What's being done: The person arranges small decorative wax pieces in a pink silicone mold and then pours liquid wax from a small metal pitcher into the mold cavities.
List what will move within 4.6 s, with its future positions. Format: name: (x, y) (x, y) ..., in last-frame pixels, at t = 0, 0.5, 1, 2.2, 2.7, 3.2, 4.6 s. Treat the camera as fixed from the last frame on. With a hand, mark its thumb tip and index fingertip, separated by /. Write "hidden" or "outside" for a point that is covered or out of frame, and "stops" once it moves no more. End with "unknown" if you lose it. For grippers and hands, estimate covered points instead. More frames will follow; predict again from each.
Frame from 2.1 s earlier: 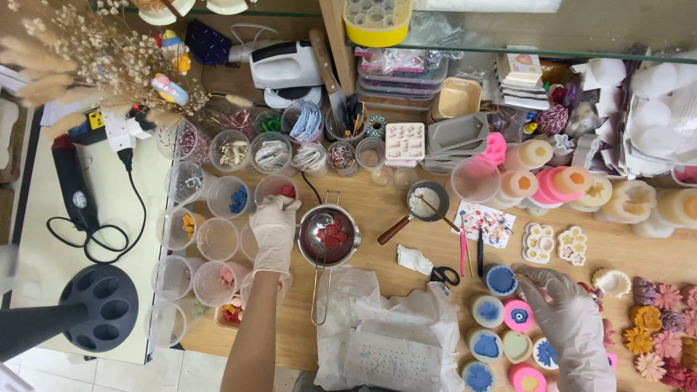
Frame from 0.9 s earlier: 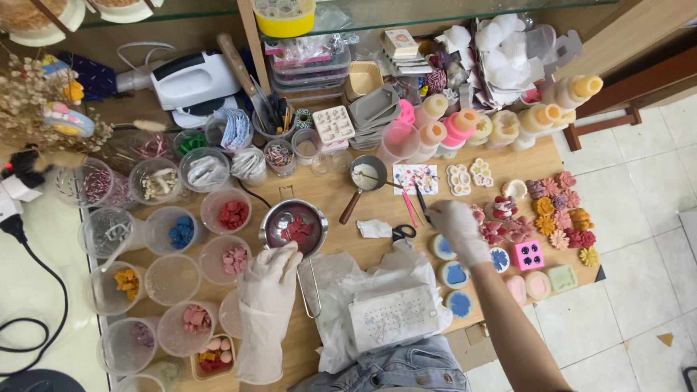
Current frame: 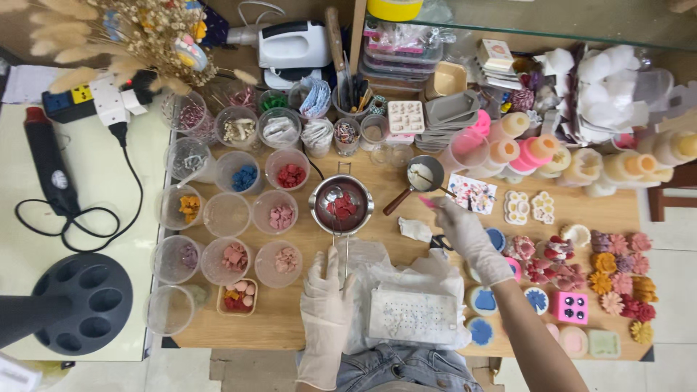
pink stirring stick: (429, 203) (368, 186) (366, 202) (366, 203) (366, 212) (365, 204) (355, 204)
left hand: (353, 279)/(333, 251) (343, 271)/(313, 242) (343, 272)/(318, 243) (345, 271)/(322, 242) (345, 275)/(323, 243) (346, 273)/(322, 242) (332, 262)/(326, 240)
right hand: (438, 214)/(435, 203) (382, 190)/(377, 183) (378, 204)/(377, 196) (377, 209)/(380, 207) (374, 216)/(379, 214) (374, 210)/(383, 207) (364, 207)/(370, 204)

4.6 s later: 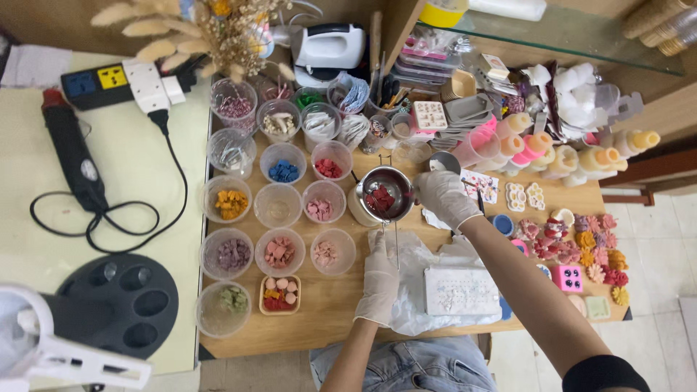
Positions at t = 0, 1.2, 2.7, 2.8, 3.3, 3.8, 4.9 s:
pink stirring stick: (409, 194) (405, 214) (412, 194) (412, 194) (409, 192) (407, 195) (413, 193)
right hand: (415, 197)/(420, 195) (419, 214)/(420, 212) (415, 184)/(422, 186) (413, 184)/(420, 185) (407, 183)/(410, 180) (414, 194)/(407, 190) (425, 192)/(417, 186)

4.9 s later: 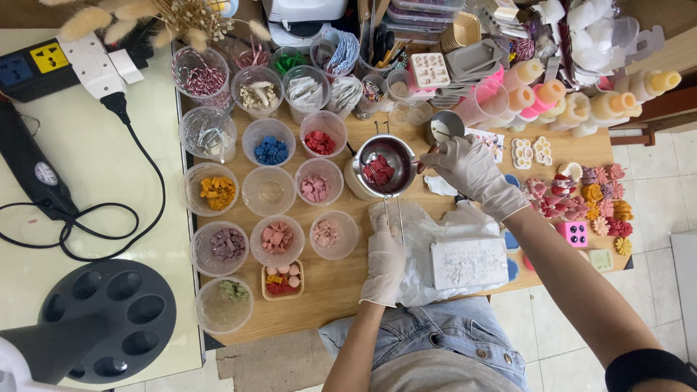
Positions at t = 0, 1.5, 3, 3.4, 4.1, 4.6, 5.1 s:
pink stirring stick: (416, 161) (473, 166) stops
metal spoon: hidden hidden (475, 188) (439, 184) (385, 179) (375, 169) (384, 171)
left hand: (394, 235)/(386, 215) (399, 237)/(383, 220) (411, 256)/(375, 241) (401, 254)/(371, 231) (398, 242)/(379, 217) (396, 242)/(377, 210) (394, 239)/(378, 207)
right hand: (435, 167)/(426, 161) (551, 231)/(562, 224) (483, 195)/(476, 183) (382, 191)/(377, 188) (388, 171)/(391, 165) (385, 167)/(386, 160) (393, 167)/(397, 159)

